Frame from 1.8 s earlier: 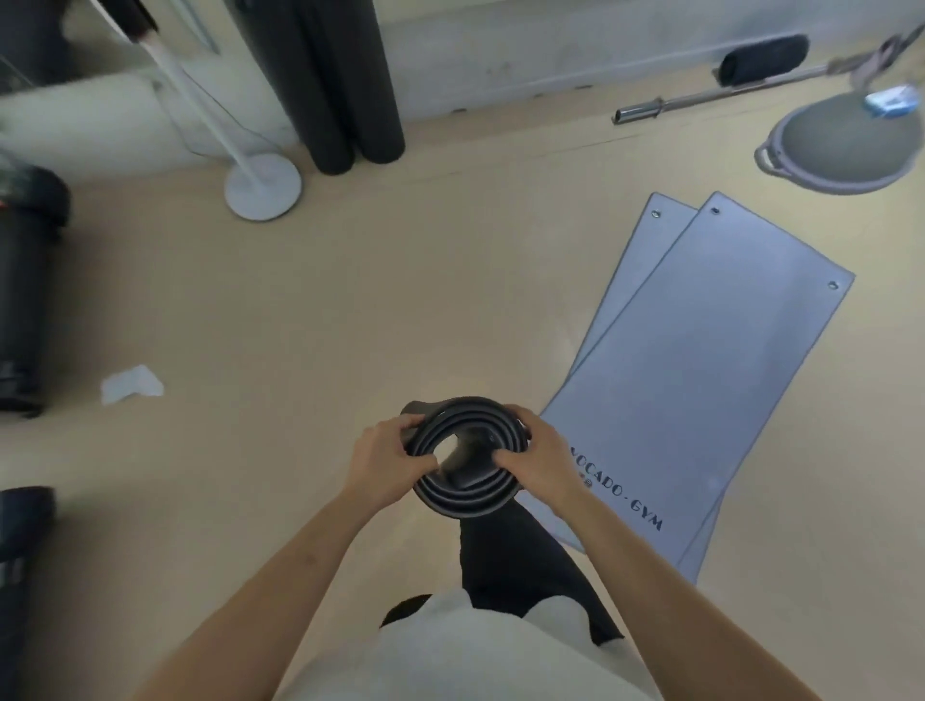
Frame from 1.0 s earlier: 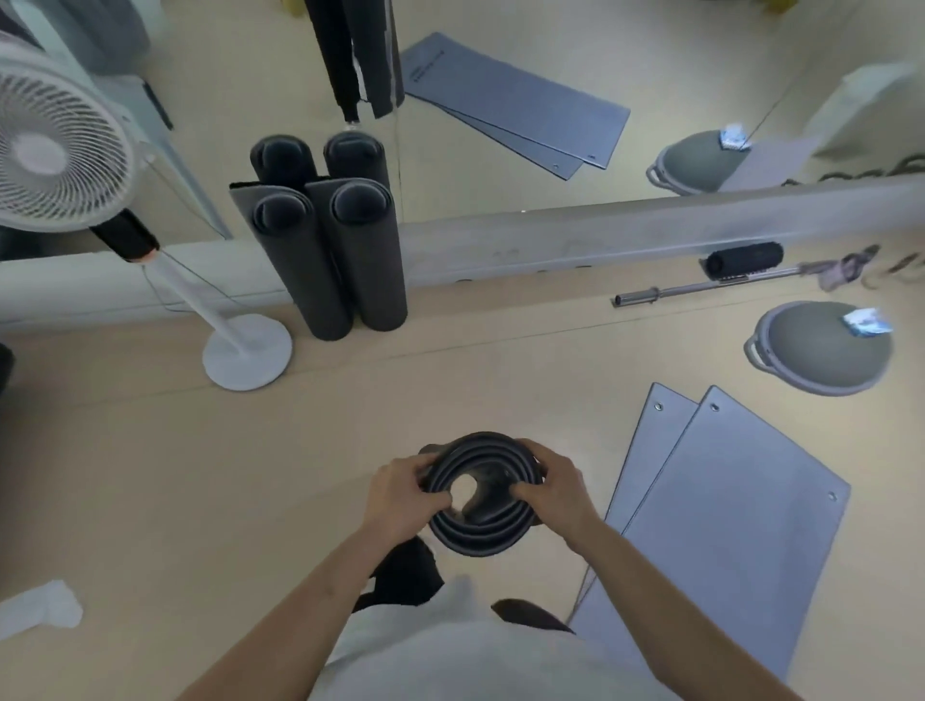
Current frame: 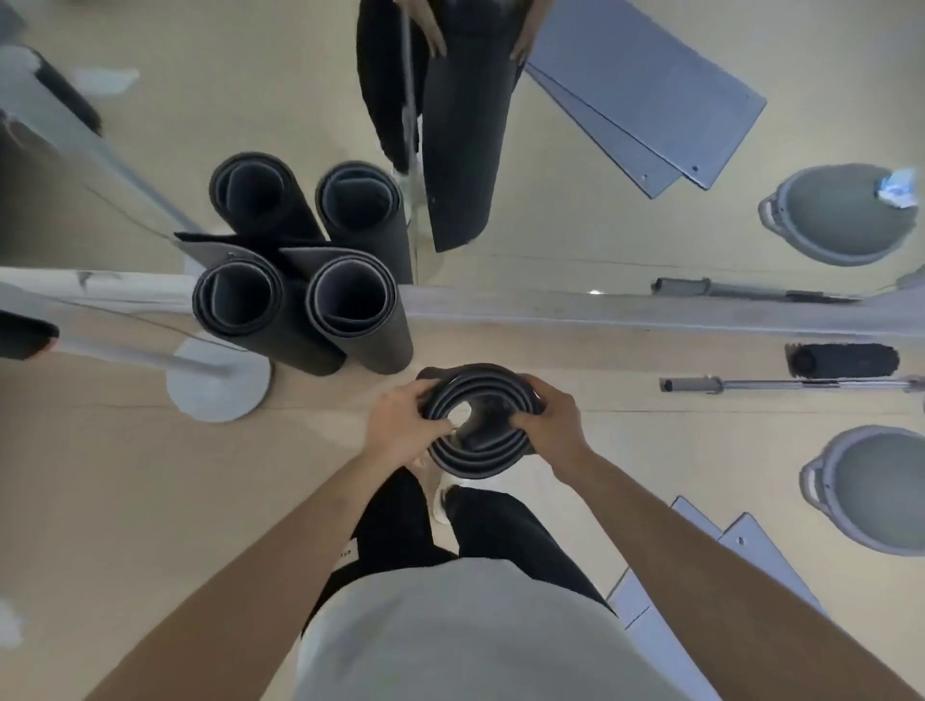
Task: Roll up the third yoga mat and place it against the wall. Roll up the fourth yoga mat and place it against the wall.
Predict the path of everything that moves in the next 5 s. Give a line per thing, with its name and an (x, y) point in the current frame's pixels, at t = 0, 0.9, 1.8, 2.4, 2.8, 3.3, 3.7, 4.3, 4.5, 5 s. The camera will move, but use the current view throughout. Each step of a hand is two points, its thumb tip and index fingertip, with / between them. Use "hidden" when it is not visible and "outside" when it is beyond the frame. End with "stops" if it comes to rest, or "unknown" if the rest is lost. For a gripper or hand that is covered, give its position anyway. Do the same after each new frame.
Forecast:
rolled black yoga mat: (478, 421) (472, 312) (458, 325) (458, 325) (458, 325) (458, 325) hidden hidden hidden hidden
left hand: (448, 427)/(445, 381) (451, 334)/(415, 309) (440, 360)/(436, 355) (449, 447)/(458, 440) (513, 635)/(521, 630) outside outside outside outside outside
right hand: (518, 427)/(504, 386) (474, 319)/(491, 287) (505, 354)/(508, 347) (526, 504)/(532, 491) outside outside outside outside outside outside

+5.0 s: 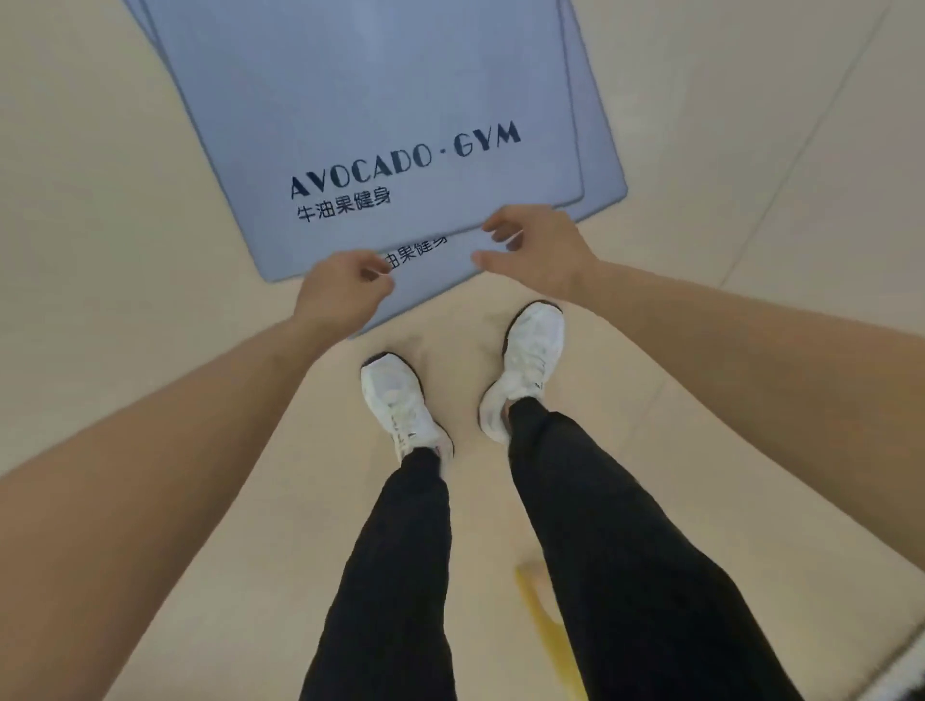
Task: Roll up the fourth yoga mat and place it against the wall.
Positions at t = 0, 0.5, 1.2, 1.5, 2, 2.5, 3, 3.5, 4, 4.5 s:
blue yoga mat with black underside: (379, 108) (389, 170) (373, 113) (411, 134) (504, 315) (513, 362) (501, 370) (503, 351) (502, 349) (509, 368)
left hand: (392, 278)/(393, 271) (417, 249)/(383, 210) (402, 218)/(377, 209) (453, 249)/(415, 275) (537, 396)/(498, 420) (510, 427)/(506, 392) (512, 421)/(499, 383) (521, 418)/(503, 386) (505, 414)/(473, 384) (516, 424)/(483, 414)
right hand: (472, 258)/(485, 236) (450, 250)/(458, 195) (453, 203)/(460, 197) (511, 237)/(539, 250) (580, 398)/(625, 412) (551, 391)/(587, 393) (531, 383)/(547, 366) (534, 419)/(542, 371) (530, 405)/(544, 367) (538, 408)/(565, 395)

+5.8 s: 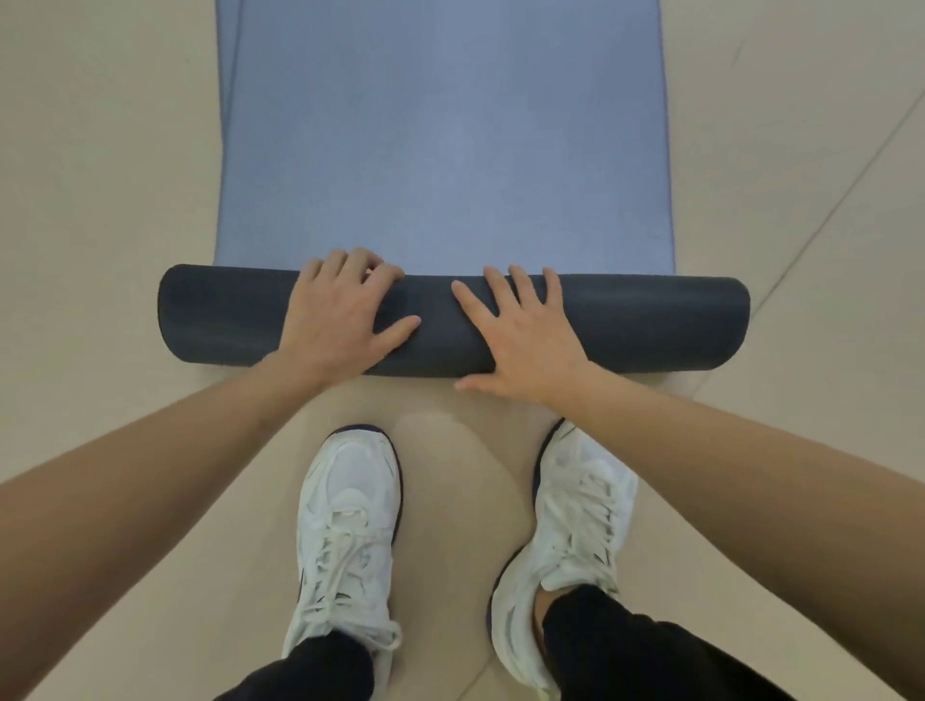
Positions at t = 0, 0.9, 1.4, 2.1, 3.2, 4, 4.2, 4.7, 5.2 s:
blue yoga mat with black underside: (451, 253) (445, 264) (449, 272) (454, 251) (459, 195) (458, 236) (456, 311) (452, 298) (455, 268)
left hand: (421, 320)/(391, 279) (457, 363)/(412, 341) (435, 379)/(419, 315) (435, 359)/(431, 250) (418, 320)/(407, 203) (423, 333)/(415, 271) (420, 392)/(406, 341) (431, 375)/(419, 306) (443, 302)/(419, 245)
right hand: (453, 382)/(462, 279) (479, 374)/(505, 290) (462, 318)/(493, 292) (466, 267)/(522, 278) (494, 298)/(511, 188) (498, 328)/(533, 279) (506, 380)/(539, 344) (500, 329)/(521, 308) (497, 314)/(521, 261)

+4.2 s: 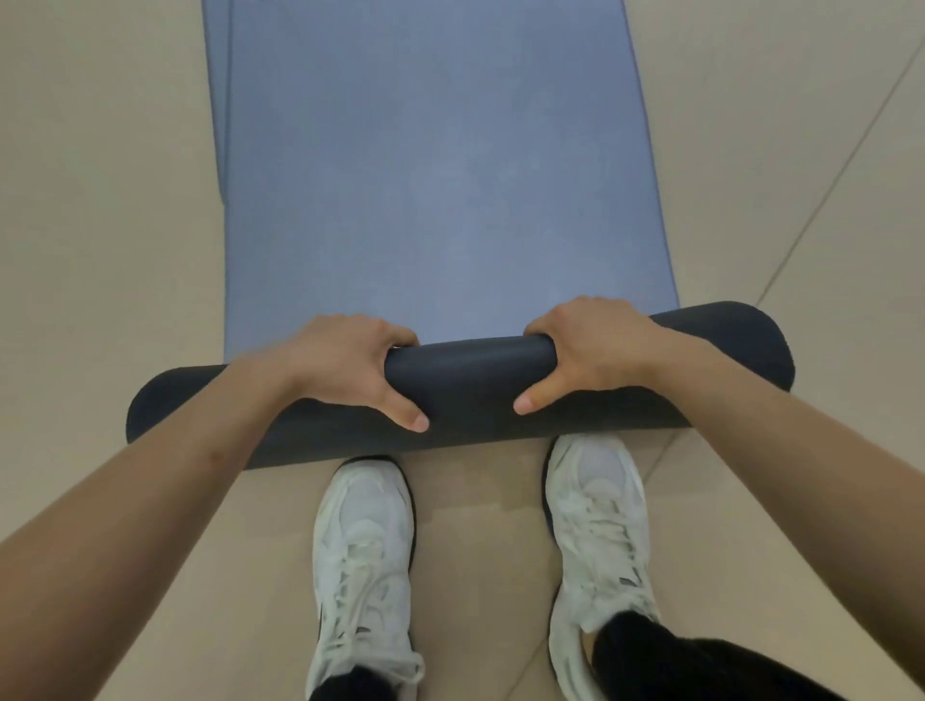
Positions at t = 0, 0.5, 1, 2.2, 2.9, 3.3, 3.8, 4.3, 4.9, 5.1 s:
blue yoga mat with black underside: (457, 340) (452, 328) (453, 297) (438, 215) (450, 344) (445, 340) (443, 321) (438, 284) (442, 246) (436, 224)
left hand: (427, 422)/(410, 372) (437, 404)/(420, 337) (444, 332)/(416, 277) (439, 308)/(417, 189) (450, 426)/(441, 332) (445, 392)/(421, 302) (434, 339)/(405, 288) (416, 268)/(395, 238) (442, 293)/(420, 220) (451, 285)/(418, 181)
right hand: (511, 405)/(541, 365) (501, 354)/(520, 331) (497, 340)/(516, 286) (484, 296)/(499, 174) (500, 409)/(520, 340) (490, 372)/(499, 326) (490, 313)/(509, 267) (489, 311)/(502, 250) (482, 278)/(504, 209) (478, 299)/(494, 176)

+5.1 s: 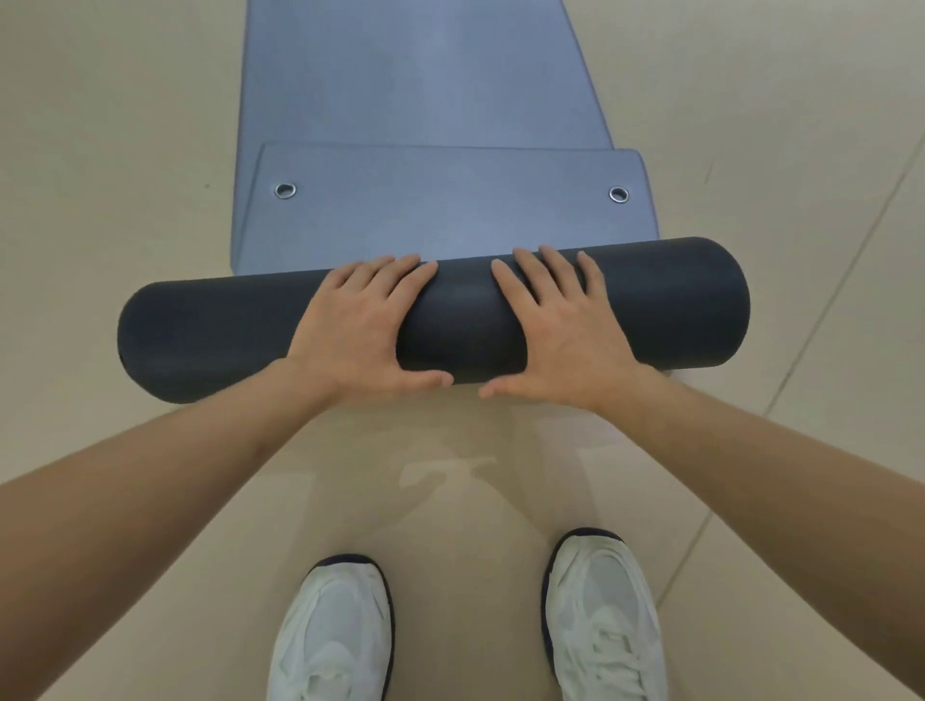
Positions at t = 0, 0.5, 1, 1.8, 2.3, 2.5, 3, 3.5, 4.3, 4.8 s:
blue yoga mat with black underside: (441, 308) (446, 288) (452, 458) (447, 397) (442, 351) (443, 341) (439, 314) (401, 291) (392, 260) (372, 297)
left hand: (452, 371)/(426, 265) (442, 338)/(423, 257) (443, 476)/(432, 399) (455, 354)/(440, 324) (473, 434)/(468, 353) (476, 402)/(467, 322) (489, 348)/(462, 252) (488, 364)/(496, 298) (552, 388)/(480, 328) (527, 384)/(488, 386)
right hand: (479, 386)/(502, 264) (485, 338)/(492, 250) (493, 467)/(489, 403) (528, 422)/(548, 366) (519, 320)/(526, 267) (551, 323)/(575, 268) (659, 319)/(732, 243) (617, 334)/(685, 278) (590, 352)/(628, 266) (596, 349)/(618, 276)

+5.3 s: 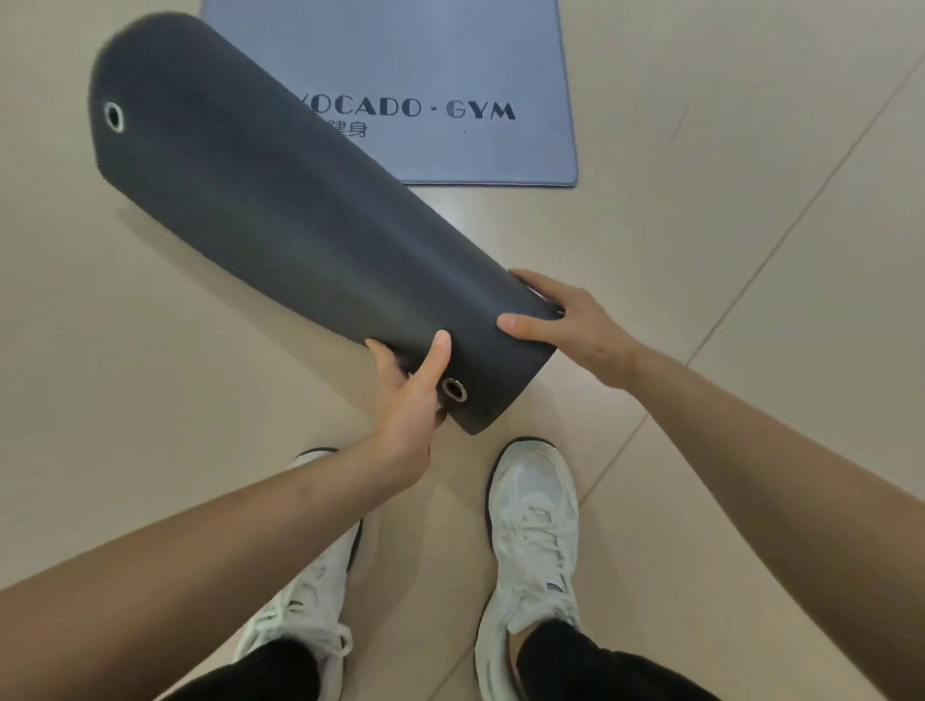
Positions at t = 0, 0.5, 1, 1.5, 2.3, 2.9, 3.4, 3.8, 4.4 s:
blue yoga mat with black underside: (318, 224) (57, 241) hidden hidden hidden hidden hidden hidden hidden
left hand: (444, 333)/(387, 322) outside/(54, 241) unknown
right hand: (497, 321)/(503, 278) (181, 348)/(206, 160) unknown

